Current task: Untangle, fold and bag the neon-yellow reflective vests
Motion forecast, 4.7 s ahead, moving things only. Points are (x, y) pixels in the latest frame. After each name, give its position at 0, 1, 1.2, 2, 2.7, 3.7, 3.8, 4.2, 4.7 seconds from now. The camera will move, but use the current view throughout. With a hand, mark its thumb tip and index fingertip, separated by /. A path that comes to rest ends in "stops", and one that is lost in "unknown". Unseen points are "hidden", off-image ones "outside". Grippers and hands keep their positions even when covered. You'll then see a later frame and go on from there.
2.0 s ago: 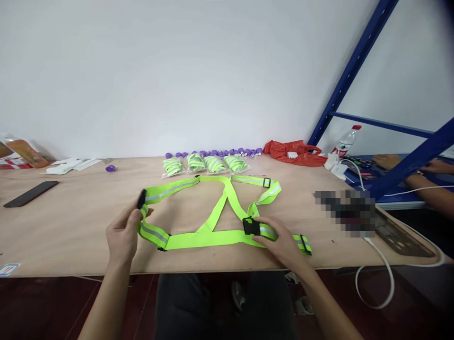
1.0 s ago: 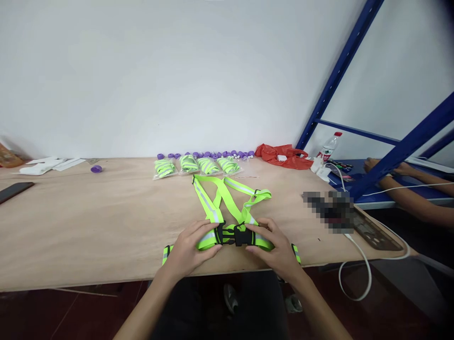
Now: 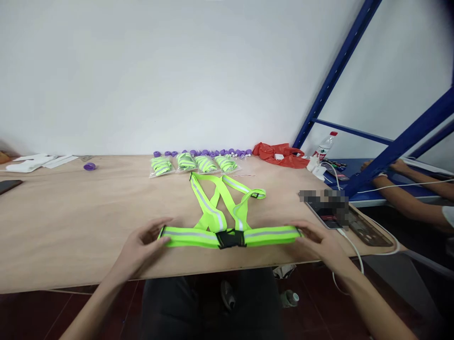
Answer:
left hand: (171, 235)/(174, 220) (164, 269)/(174, 242) (207, 277)/(219, 256) (248, 296)/(246, 260) (246, 292)/(246, 261) (243, 290)/(248, 261) (243, 291)/(247, 261) (246, 290)/(246, 260) (245, 287)/(246, 260)
right hand: (291, 233)/(285, 223) (286, 250)/(278, 240) (275, 197)/(271, 198) (235, 167)/(236, 166) (241, 188)/(252, 192) (260, 194)/(247, 180) (257, 186)/(249, 173) (241, 164)/(243, 159) (233, 175)/(237, 174)

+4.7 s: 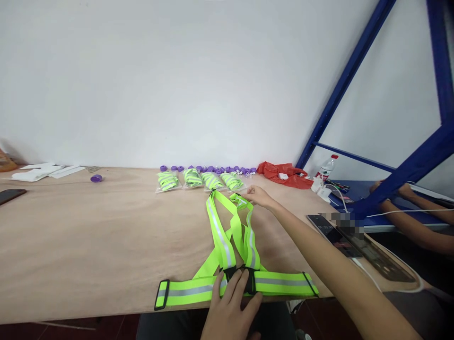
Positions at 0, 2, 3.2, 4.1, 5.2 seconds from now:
neon-yellow reflective strap vest: (234, 246) (235, 242) (241, 246) (234, 234) (230, 230)
left hand: (260, 329)/(259, 294) (245, 260)/(253, 263) (233, 210)/(228, 201) (226, 199)/(224, 195) unknown
right hand: (241, 194)/(244, 193) (256, 196)/(246, 188) (264, 193)/(261, 191) (260, 199)/(265, 198) (245, 186)/(241, 180)

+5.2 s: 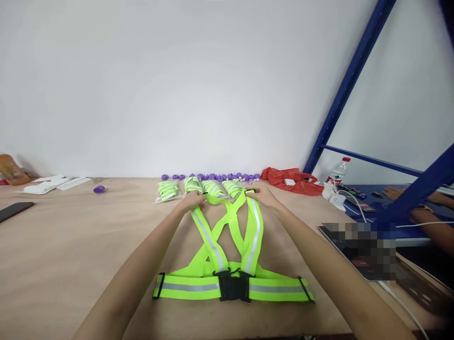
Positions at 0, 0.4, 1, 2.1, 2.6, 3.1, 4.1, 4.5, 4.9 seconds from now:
neon-yellow reflective strap vest: (231, 244) (234, 242) (235, 238) (237, 268) (238, 267) (236, 261) stops
right hand: (246, 195)/(242, 188) (251, 195)/(248, 191) (248, 185)/(247, 179) (322, 320)/(303, 310) outside/(220, 324) outside/(220, 319) (329, 326)/(305, 288) (323, 323)/(303, 293) (265, 300)/(259, 272)

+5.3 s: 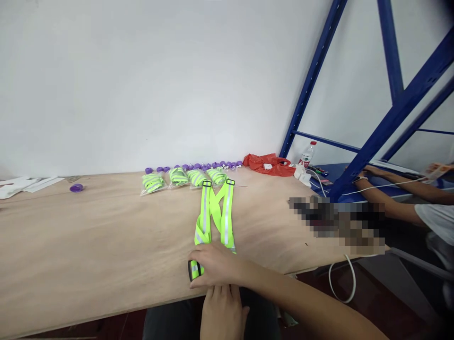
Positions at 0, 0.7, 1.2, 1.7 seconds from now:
neon-yellow reflective strap vest: (215, 232) (216, 232) (222, 240) (222, 240)
left hand: (238, 303)/(235, 283) (207, 277)/(216, 265) (212, 290)/(221, 284) (217, 249)/(221, 255)
right hand: (189, 290)/(192, 267) (220, 269)/(212, 262) (242, 290)/(229, 278) (235, 252)/(231, 253)

